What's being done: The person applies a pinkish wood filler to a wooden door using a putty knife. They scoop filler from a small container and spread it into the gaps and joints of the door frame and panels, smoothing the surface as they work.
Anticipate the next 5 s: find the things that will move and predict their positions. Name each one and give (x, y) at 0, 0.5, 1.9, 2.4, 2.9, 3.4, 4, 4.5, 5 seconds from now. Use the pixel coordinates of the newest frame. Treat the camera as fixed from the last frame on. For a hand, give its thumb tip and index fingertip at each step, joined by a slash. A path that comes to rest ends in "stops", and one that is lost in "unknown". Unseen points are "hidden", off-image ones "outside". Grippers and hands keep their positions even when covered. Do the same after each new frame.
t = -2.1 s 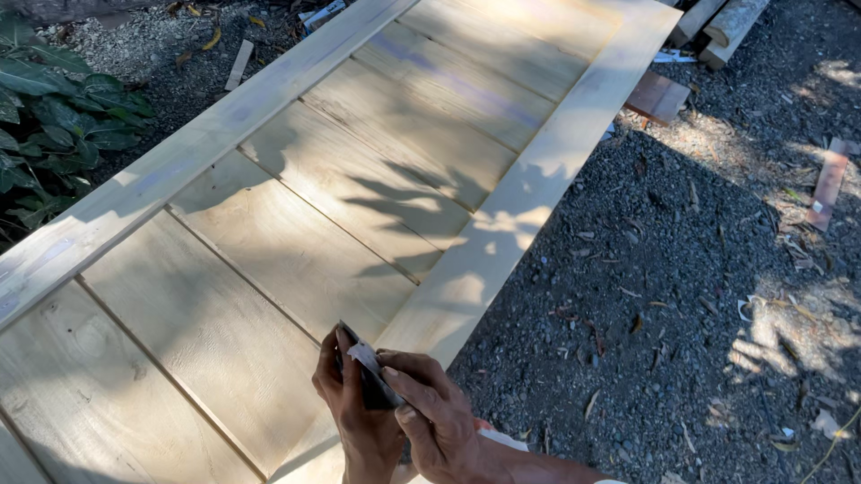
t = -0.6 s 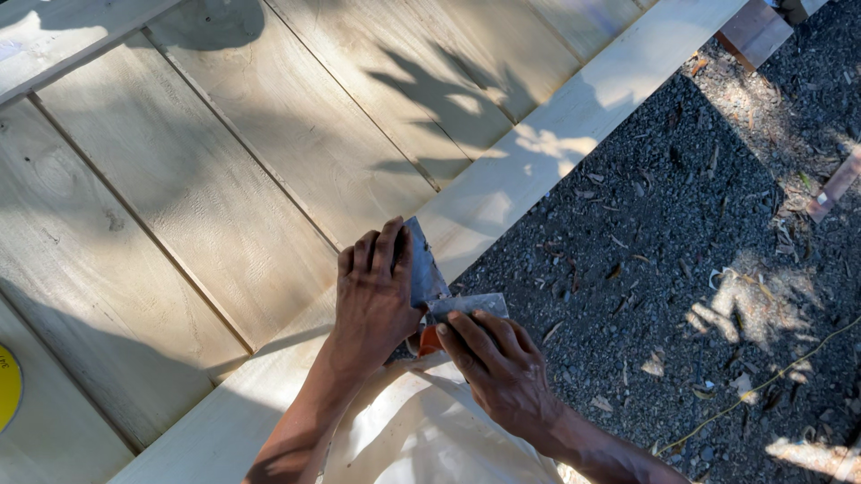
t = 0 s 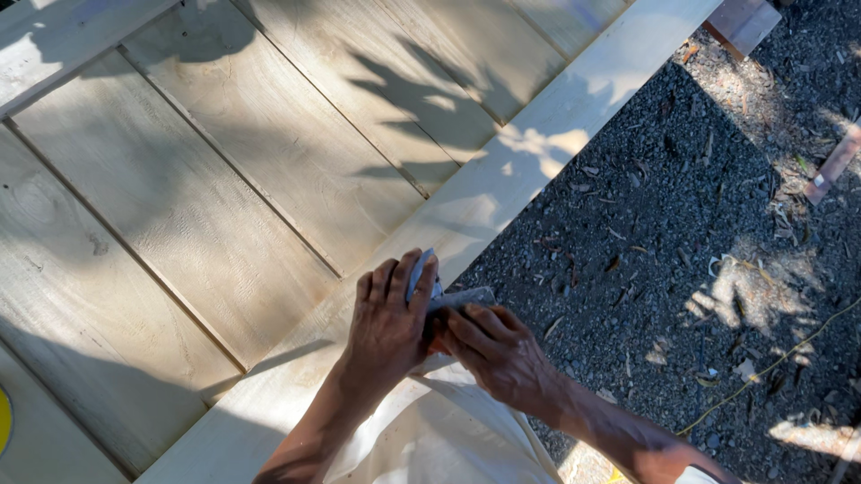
wide metal scraper blade (filler palette): (424, 276) (455, 351) (335, 377) (317, 406) (259, 400) (247, 383) (202, 479) outside outside
metal scraper blade (putty knife): (461, 301) (486, 280) (517, 287) (506, 251) (491, 203) (505, 226) (439, 256) (528, 231) (326, 321)
left hand: (439, 314)/(428, 257) (469, 390)/(444, 303) (342, 414)/(337, 376) (304, 417)/(305, 393) (259, 421)/(257, 396) (248, 405)/(244, 381) outside/(188, 481) outside outside
right hand: (450, 351)/(438, 330) (500, 308)/(491, 293) (534, 287)/(535, 274) (499, 265)/(502, 269) (502, 215)/(504, 211) (535, 240)/(534, 239) (443, 243)/(441, 238) (510, 210)/(524, 210) (293, 291)/(293, 290)

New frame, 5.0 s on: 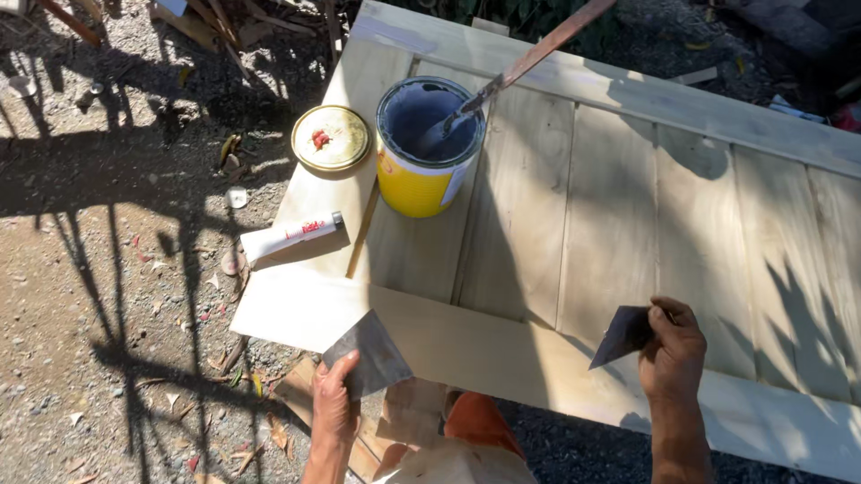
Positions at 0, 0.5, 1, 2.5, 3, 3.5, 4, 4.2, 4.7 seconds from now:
wide metal scraper blade (filler palette): (369, 356) (356, 411) (349, 402) (341, 248) (378, 234) (369, 210) (371, 197) (376, 193) (372, 188)
metal scraper blade (putty knife): (623, 336) (476, 176) (456, 189) (726, 121) (612, 310) (604, 393) (734, 292) (689, 263) (834, 118)
long wooden stirring stick: (525, 65) (485, 60) (478, 27) (573, 8) (567, 206) (568, 291) (622, 125) (614, 122) outside
left hand: (351, 354)/(356, 351) (336, 417)/(342, 397) (319, 401)/(334, 378) (306, 244)/(317, 235) (331, 222)/(353, 228) (334, 201)/(355, 199) (335, 192)/(358, 177) (332, 190)/(357, 174) (326, 194)/(350, 179)
right hand: (655, 307)/(653, 306) (430, 99)/(442, 102) (405, 87)/(409, 74) outside (603, 225)/(597, 205) (587, 317)/(584, 291) (825, 112)/(812, 97) (775, 97)/(752, 90) outside

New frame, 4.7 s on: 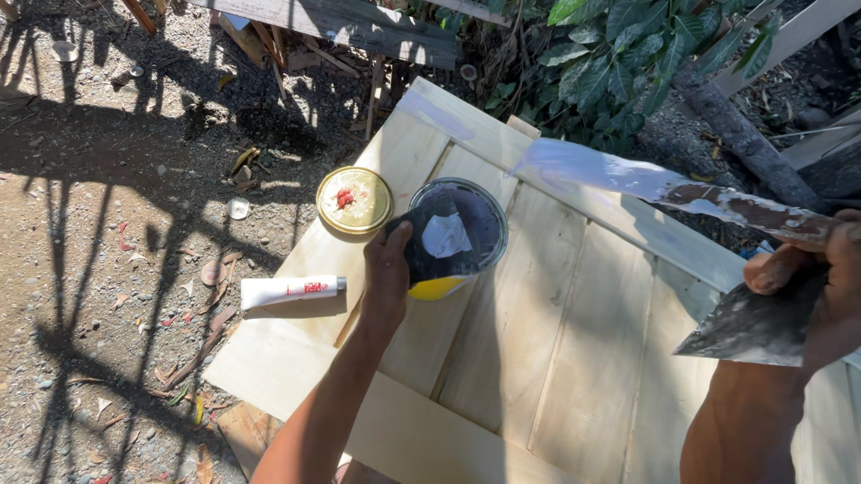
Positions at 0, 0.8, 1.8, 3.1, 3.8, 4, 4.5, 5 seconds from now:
wide metal scraper blade (filler palette): (437, 238) (215, 297) hidden (319, 308) (439, 340) (469, 359) (498, 417) outside
metal scraper blade (putty knife): (753, 324) (716, 329) outside outside outside outside outside outside
long wooden stirring stick: (700, 199) outside stops
left hand: (402, 224)/(420, 223) (185, 307)/(193, 290) (275, 318)/(295, 315) (338, 277)/(344, 296) (451, 326)/(439, 335) (481, 336)/(476, 349) (510, 392)/(504, 394) outside
right hand: (746, 220)/(735, 215) (803, 273)/(728, 295) outside outside outside outside outside outside

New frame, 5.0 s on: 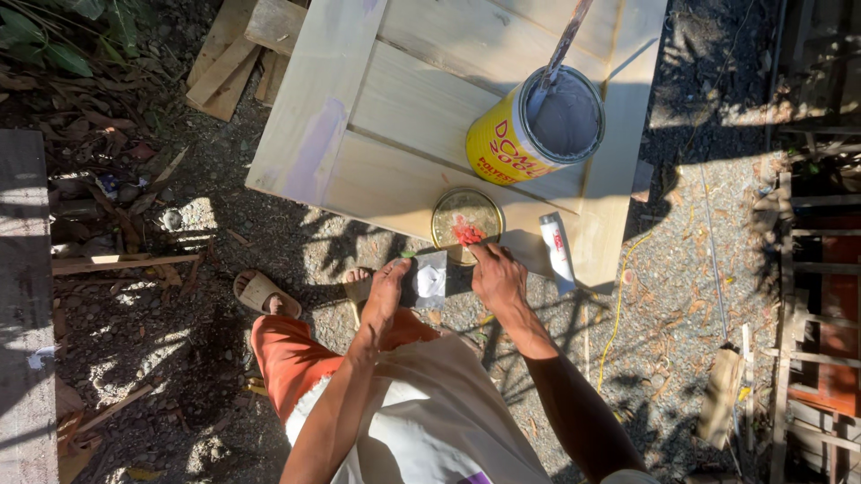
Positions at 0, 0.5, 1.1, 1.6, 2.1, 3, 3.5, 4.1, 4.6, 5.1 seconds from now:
wide metal scraper blade (filler palette): (425, 280) (422, 269) (426, 267) (405, 262) (352, 257) (245, 168) (198, 81) outside outside outside
metal scraper blade (putty knife): (511, 247) (510, 252) (472, 274) (438, 272) (386, 238) (252, 126) (220, 67) outside outside outside
left hand: (404, 262)/(413, 267) (404, 253)/(413, 253) (411, 248)/(420, 252) (381, 258)/(398, 266) (315, 246)/(339, 270) (208, 150)/(225, 147) (168, 67)/(198, 81) outside outside outside
right hand: (480, 265)/(474, 242) (488, 266)/(481, 248) (479, 277)/(471, 259) (438, 309)/(416, 283) (383, 281)/(354, 261) (253, 164)/(231, 143) (218, 99)/(196, 73) outside outside (248, 25)/outside

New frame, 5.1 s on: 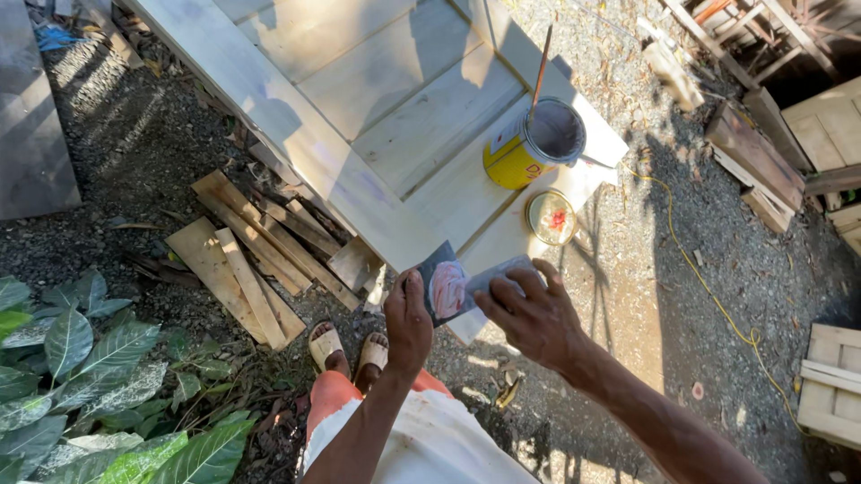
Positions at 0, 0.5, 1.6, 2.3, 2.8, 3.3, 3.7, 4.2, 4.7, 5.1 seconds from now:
wide metal scraper blade (filler palette): (443, 285) (454, 285) (502, 266) (522, 317) (467, 272) (527, 279) (514, 296) (563, 308) (581, 349) (568, 352)
metal scraper blade (putty knife): (495, 278) (503, 287) (535, 262) (571, 329) (530, 324) (547, 307) (634, 337) (584, 319) (609, 334) (589, 333)
left hand: (412, 269)/(426, 284) (424, 268)/(434, 289) (469, 243)/(492, 247) (498, 260)/(518, 277) (425, 254)/(450, 250) (510, 277)/(518, 269) (482, 271)/(495, 273) (537, 272)/(547, 272) (564, 294)/(577, 304) (550, 300)/(562, 309)
right hand: (496, 314)/(472, 306) (500, 311)/(487, 295) (533, 299)/(537, 272) (589, 293)/(586, 297) (543, 318)/(547, 305) (557, 299)/(562, 290) (643, 345)/(653, 346) (574, 348)/(582, 335) (638, 311)/(618, 306) (611, 318)/(585, 307)

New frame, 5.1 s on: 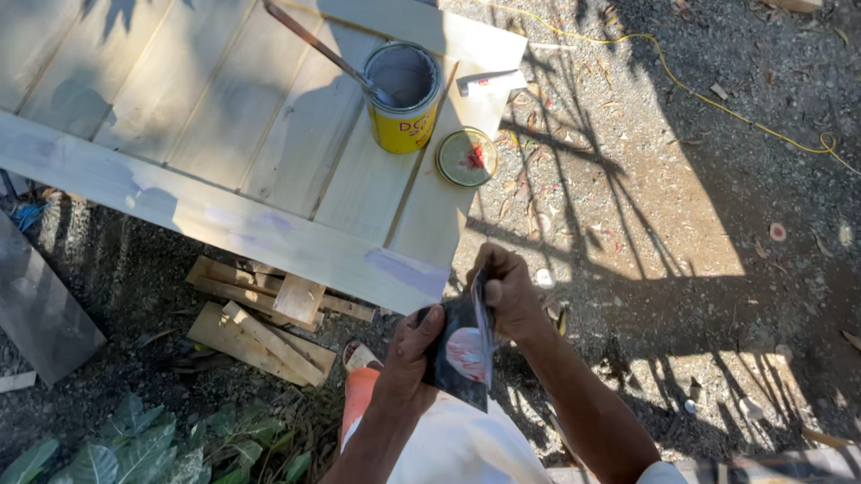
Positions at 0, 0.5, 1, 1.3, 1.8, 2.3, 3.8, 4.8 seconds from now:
wide metal scraper blade (filler palette): (457, 352) (396, 309) (384, 287) (353, 255) (363, 279) (377, 302) (381, 275) (370, 269)
metal scraper blade (putty knife): (483, 323) (475, 289) (420, 300) (436, 313) (396, 303) (391, 310) (386, 287) (414, 304)
left hand: (423, 306)/(444, 310) (352, 294)/(375, 291) (344, 256)/(364, 258) (311, 238)/(330, 254) (333, 289)/(353, 278) (353, 269)/(375, 277) (356, 248)/(367, 265) (340, 244)/(356, 255)
right hand: (492, 304)/(480, 295) (499, 296)/(502, 277) (432, 325)/(429, 303) (442, 316)/(445, 300) (411, 297)/(422, 282) (393, 357)/(395, 339) (380, 321)/(381, 295) (438, 335)/(447, 311)

